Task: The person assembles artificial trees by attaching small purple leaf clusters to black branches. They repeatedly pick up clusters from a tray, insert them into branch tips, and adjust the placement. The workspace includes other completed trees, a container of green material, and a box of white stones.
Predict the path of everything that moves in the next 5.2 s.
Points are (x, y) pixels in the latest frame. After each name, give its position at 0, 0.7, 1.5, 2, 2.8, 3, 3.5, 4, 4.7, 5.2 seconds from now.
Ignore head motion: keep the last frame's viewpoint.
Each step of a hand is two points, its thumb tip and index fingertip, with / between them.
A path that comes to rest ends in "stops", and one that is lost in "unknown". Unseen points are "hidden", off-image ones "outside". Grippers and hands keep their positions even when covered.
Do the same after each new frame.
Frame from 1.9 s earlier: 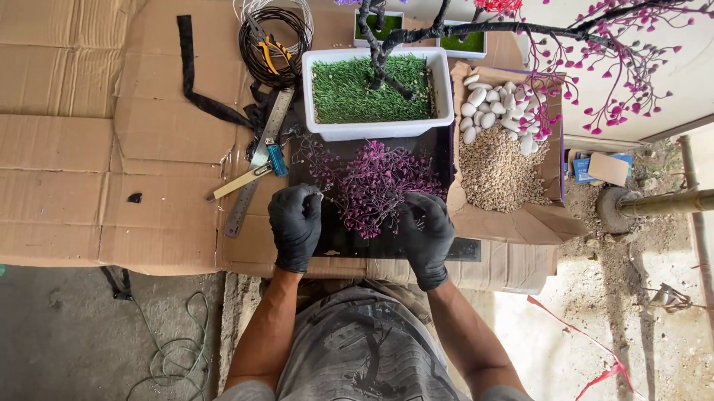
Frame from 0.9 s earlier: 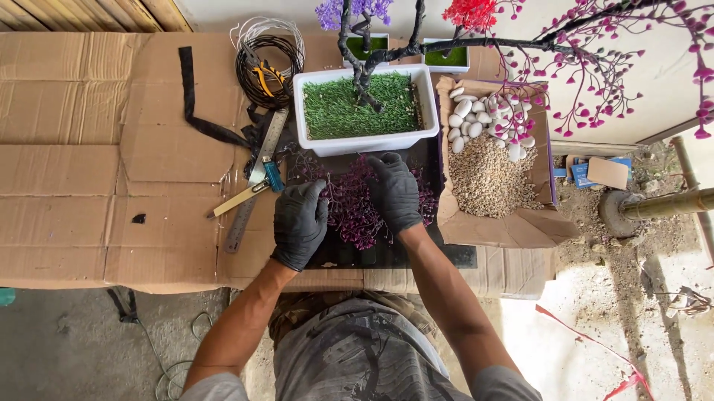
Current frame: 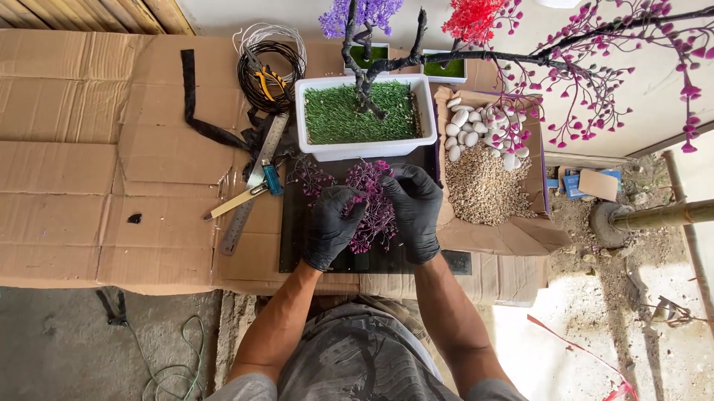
small purple leaf sprig: (380, 172) (384, 176) (360, 176) (358, 179) (412, 205) (404, 211) (388, 225) (383, 213) (397, 181) (419, 178)
left hand: (366, 201)/(363, 196) (346, 198)/(347, 190) (366, 205)/(357, 188) (366, 205)/(361, 201) (357, 201)/(351, 187) (368, 204)/(364, 192) (361, 205)/(364, 200) (367, 205)/(369, 201) (367, 194)/(370, 191) (378, 186)/(379, 183)
right hand: (376, 175)/(390, 169) (389, 174)/(404, 158) (360, 190)/(364, 195) (358, 193)/(364, 198) (384, 190)/(395, 182) (383, 198)/(391, 187) (371, 212)/(375, 199) (367, 208)/(376, 195) (369, 202)/(379, 192) (384, 197)/(384, 191)

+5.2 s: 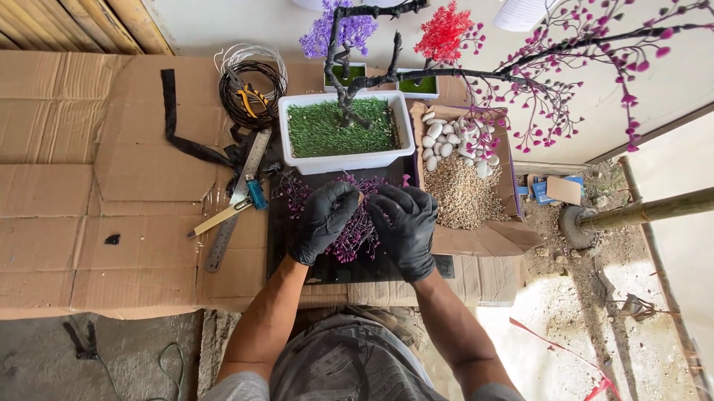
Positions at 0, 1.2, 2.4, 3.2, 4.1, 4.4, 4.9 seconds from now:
small purple leaf sprig: (403, 184) (466, 124) (471, 129) (472, 130) (475, 126) (476, 128) (479, 131)
left hand: (364, 194)/(365, 191) (382, 98)/(381, 57) (387, 77)/(378, 61) (388, 80)/(385, 63) (388, 79)/(389, 65) stops
right hand: (370, 203)/(371, 197) (403, 91)/(406, 93) (401, 85)/(403, 86) (399, 86)/(402, 86) (405, 81)/(407, 82) stops

